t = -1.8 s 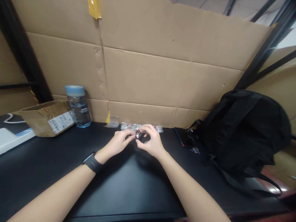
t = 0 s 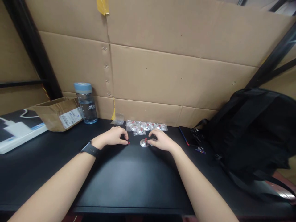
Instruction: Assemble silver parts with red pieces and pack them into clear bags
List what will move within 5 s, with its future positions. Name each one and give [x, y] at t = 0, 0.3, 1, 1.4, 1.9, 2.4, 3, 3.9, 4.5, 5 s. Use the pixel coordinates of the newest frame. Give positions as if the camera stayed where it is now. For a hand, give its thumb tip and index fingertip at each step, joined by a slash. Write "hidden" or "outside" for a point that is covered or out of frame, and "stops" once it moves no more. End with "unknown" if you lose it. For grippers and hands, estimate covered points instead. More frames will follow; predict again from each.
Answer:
round silver metal part: [144, 143] [144, 143] [144, 143] [144, 143] [144, 143] [144, 143] [144, 143] [144, 143] [146, 142] [144, 136]
round silver metal part: hidden [153, 143] [154, 142] [154, 142] [139, 132] [140, 130] [141, 131] [143, 133] [139, 140] [141, 135]
small red piece: [129, 143] [130, 143] [136, 139] [136, 136] hidden hidden [139, 130] [143, 132] [140, 138] hidden
left hand: [128, 142]/[128, 140] [129, 142]/[129, 143] [136, 139]/[135, 139] [136, 134]/[135, 135] [143, 132]/[145, 130] [143, 131]/[146, 127] [140, 131]/[142, 131] [142, 133]/[145, 130] [141, 138]/[141, 139] [141, 134]/[141, 135]
right hand: [149, 141]/[149, 138] [152, 148]/[150, 141] [156, 149]/[150, 140] [157, 148]/[149, 139] [141, 139]/[141, 128] [141, 137]/[144, 128] [140, 136]/[143, 131] [145, 132]/[144, 139] [146, 142]/[145, 141] [143, 134]/[144, 136]

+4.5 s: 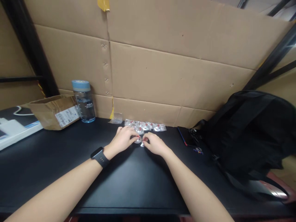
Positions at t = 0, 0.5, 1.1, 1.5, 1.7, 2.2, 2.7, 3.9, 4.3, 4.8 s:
round silver metal part: [144, 142] [143, 136] [143, 136] [148, 131] [153, 129] [157, 133] [154, 141] hidden hidden hidden
round silver metal part: [138, 140] [140, 135] [141, 135] [145, 130] [149, 128] [155, 134] hidden hidden hidden hidden
small red piece: [146, 140] [145, 138] [143, 136] [149, 131] [153, 129] [157, 132] [154, 141] hidden hidden hidden
small clear plastic bag: [117, 118] [117, 118] [117, 118] [117, 114] [128, 119] [149, 143] [147, 142] [144, 140] stops
left hand: [139, 138]/[140, 138] [140, 134]/[140, 135] [131, 127]/[131, 127] [117, 127]/[117, 120] [129, 128]/[132, 124] [142, 157]/[147, 152] [142, 158]/[150, 151] [142, 156]/[147, 148] [142, 154]/[145, 151] [133, 139]/[140, 139]
right hand: [144, 142]/[143, 141] [141, 134]/[143, 136] [138, 141]/[139, 132] [144, 135]/[145, 128] [147, 131]/[149, 126] [152, 140]/[153, 132] [150, 152]/[152, 144] [145, 139]/[145, 134] [146, 135]/[146, 124] [153, 142]/[149, 135]

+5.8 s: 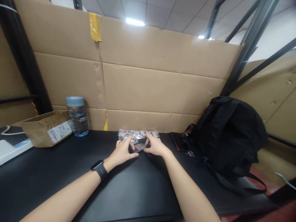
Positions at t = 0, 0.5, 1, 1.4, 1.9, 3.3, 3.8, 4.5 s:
left hand: [137, 153]/[136, 140] [133, 147]/[135, 138] [131, 138]/[129, 131] [131, 149]/[132, 140] [130, 148]/[134, 139] [127, 148]/[129, 147] [125, 150]/[127, 148] [102, 193]/[105, 174]
right hand: [145, 150]/[142, 138] [145, 148]/[142, 142] [145, 138]/[144, 131] [146, 149]/[141, 137] [137, 151]/[136, 150] [144, 148]/[143, 141] [143, 148]/[145, 137] [160, 178]/[163, 164]

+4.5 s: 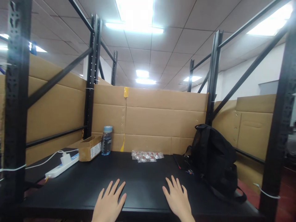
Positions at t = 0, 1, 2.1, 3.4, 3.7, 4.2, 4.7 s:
small clear plastic bag: [148, 160] [148, 160] [146, 159] [146, 164] [147, 164] [147, 160] [148, 153]
left hand: [124, 195]/[125, 182] [116, 204]/[119, 191] [142, 161]/[146, 159] [142, 160]/[143, 155] [142, 161]/[143, 154] [144, 153]/[143, 151] [142, 149]/[141, 147]
right hand: [165, 187]/[167, 178] [171, 201]/[170, 190] [150, 162]/[146, 160] [153, 156]/[152, 158] [153, 155]/[152, 157] [151, 153]/[149, 153] [155, 146]/[155, 145]

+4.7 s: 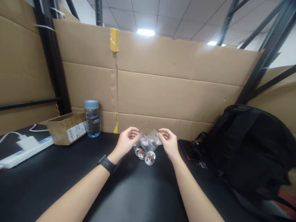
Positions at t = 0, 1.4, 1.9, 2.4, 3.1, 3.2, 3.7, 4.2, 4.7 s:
small clear plastic bag: [148, 142] [150, 151] [149, 153] [149, 146] [148, 147] [147, 145] [146, 141] [146, 143] [146, 140]
left hand: [140, 136]/[139, 132] [146, 164]/[151, 149] [143, 164]/[152, 143] [148, 147]/[149, 143] [150, 149]/[150, 144] [148, 147]/[148, 141] [145, 143]/[139, 138] [146, 145]/[147, 138] [144, 142]/[142, 131]
right hand: [159, 134]/[159, 131] [157, 135]/[159, 136] [152, 141]/[153, 141] [154, 138]/[156, 139] [152, 142]/[154, 132] [150, 145]/[154, 132] [150, 144]/[149, 144] [148, 145]/[147, 138] [149, 145]/[151, 131]

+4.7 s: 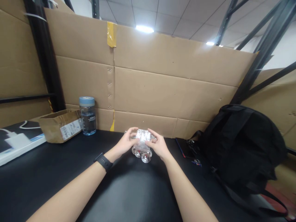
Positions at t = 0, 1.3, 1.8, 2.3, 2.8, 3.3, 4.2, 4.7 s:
small clear plastic bag: [143, 138] [128, 129] [113, 130] stops
left hand: [141, 140]/[139, 129] [128, 135]/[130, 136] [115, 138]/[117, 134] [116, 139]/[119, 135] [130, 142]/[134, 136] [134, 136]/[138, 129] [143, 145]/[146, 139] [139, 147]/[145, 138]
right hand: [145, 143]/[148, 130] [147, 138]/[150, 133] [145, 141]/[147, 135] [148, 141]/[148, 136] [149, 141]/[148, 137] [146, 139]/[145, 136] [149, 139]/[149, 137] [149, 138]/[147, 139]

